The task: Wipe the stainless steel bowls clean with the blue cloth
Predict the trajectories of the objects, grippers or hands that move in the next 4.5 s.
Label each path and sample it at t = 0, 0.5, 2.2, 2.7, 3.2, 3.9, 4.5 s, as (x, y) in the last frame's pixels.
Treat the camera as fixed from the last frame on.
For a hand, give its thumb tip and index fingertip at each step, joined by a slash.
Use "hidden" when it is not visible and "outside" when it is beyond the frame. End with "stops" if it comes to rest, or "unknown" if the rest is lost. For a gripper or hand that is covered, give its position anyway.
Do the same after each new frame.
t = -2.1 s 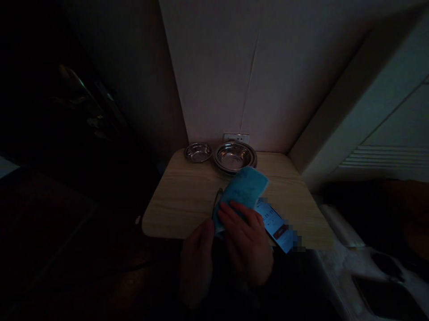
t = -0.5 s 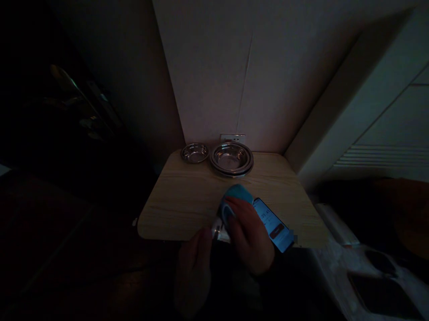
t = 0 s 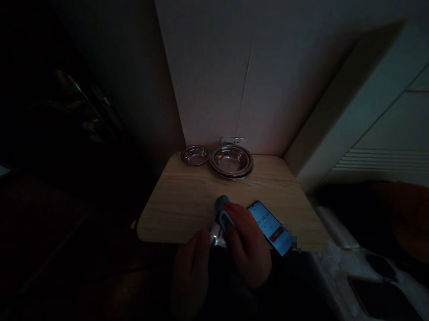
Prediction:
blue cloth: (223, 210) (230, 210) (221, 223) (218, 214) (227, 208) (230, 212) (236, 217)
stainless steel bowl: (219, 234) (215, 235) hidden (200, 225) (205, 225) (211, 225) (223, 233)
right hand: (229, 228)/(217, 210) (225, 241)/(213, 220) (209, 272)/(199, 267) (210, 260)/(198, 251) (222, 244)/(211, 225) (228, 237)/(222, 215) (236, 220)/(226, 208)

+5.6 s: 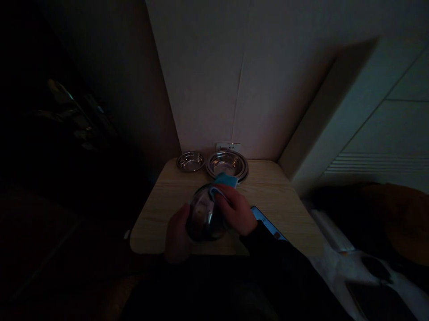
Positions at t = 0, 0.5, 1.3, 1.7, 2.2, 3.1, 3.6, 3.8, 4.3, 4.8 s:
blue cloth: (223, 187) (218, 179) (227, 202) (226, 207) (219, 205) (219, 201) (219, 204) (222, 205) (237, 216) (236, 215)
stainless steel bowl: (206, 213) (207, 209) (203, 209) (203, 212) (203, 210) (204, 208) (212, 204) (212, 206) (219, 213) (218, 210)
left hand: (189, 203)/(197, 208) (191, 195)/(202, 192) (186, 199)/(193, 194) (186, 206)/(194, 198) (191, 208)/(201, 201) (193, 211)/(202, 204) (201, 224)/(205, 218) (206, 225)/(209, 219) (234, 226)/(238, 219) (232, 223)/(236, 218)
right hand: (217, 197)/(207, 192) (213, 186)/(205, 185) (221, 212)/(221, 196) (219, 231)/(210, 221) (208, 230)/(201, 222) (201, 229)/(196, 217) (210, 226)/(205, 210) (212, 233)/(205, 218) (234, 235)/(234, 212) (232, 231)/(237, 207)

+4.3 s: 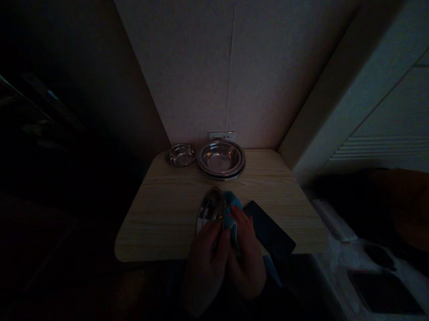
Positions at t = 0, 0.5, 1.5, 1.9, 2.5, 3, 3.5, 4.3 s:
blue cloth: (232, 218) (231, 216) (216, 213) (214, 218) (219, 214) (219, 214) (220, 214) (242, 237)
stainless steel bowl: (210, 216) (210, 211) (205, 211) (207, 213) (203, 215) (205, 215) (205, 215) (204, 209)
left hand: (229, 231)/(233, 222) (227, 226)/(232, 219) (191, 229)/(198, 226) (195, 234)/(196, 226) (199, 241)/(202, 227) (199, 248)/(202, 231) (202, 256)/(204, 235) (214, 246)/(226, 232)
right hand: (229, 241)/(228, 214) (226, 235)/(231, 207) (204, 240)/(195, 223) (209, 236)/(201, 220) (207, 248)/(203, 221) (210, 249)/(203, 223) (212, 236)/(206, 214) (230, 229)/(230, 220)

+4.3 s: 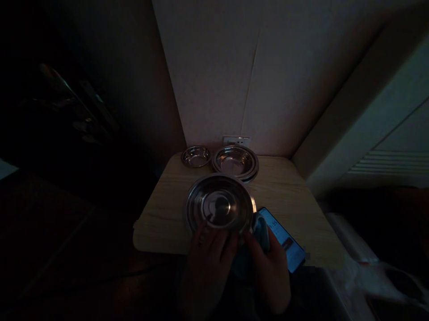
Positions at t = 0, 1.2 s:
blue cloth: (256, 239) (226, 225)
left hand: (228, 244)/(240, 232) (199, 255)/(194, 244)
right hand: (244, 229)/(244, 222) (215, 250)/(205, 227)

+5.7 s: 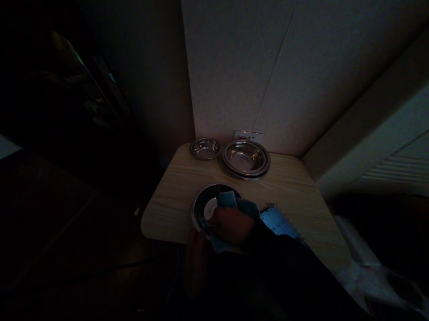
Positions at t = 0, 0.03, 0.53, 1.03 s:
blue cloth: (233, 212) (233, 212) (222, 208) (211, 208)
left hand: (209, 240)/(209, 228) (209, 239)/(209, 228) (206, 231)/(209, 221) (204, 232)/(209, 224)
right hand: (210, 227)/(210, 231) (210, 226)/(210, 230) (199, 218)/(197, 219) (198, 198)/(195, 192)

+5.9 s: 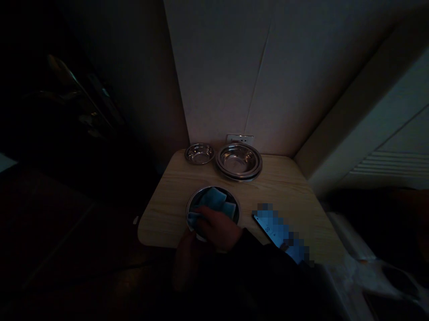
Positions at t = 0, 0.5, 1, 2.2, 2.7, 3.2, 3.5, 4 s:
blue cloth: (212, 204) (209, 213) (218, 222) (226, 216) (223, 213) (220, 213) (228, 210) (219, 209)
stainless steel bowl: hidden (209, 215) (214, 222) (221, 226) (222, 225) (219, 222) (228, 225) (227, 227)
right hand: (198, 222)/(192, 218) (200, 243)/(190, 240) (212, 265)/(203, 262) (211, 237)/(207, 235) (206, 229)/(198, 230) (203, 221)/(196, 219) (203, 204)/(203, 204) (199, 226)/(192, 222)

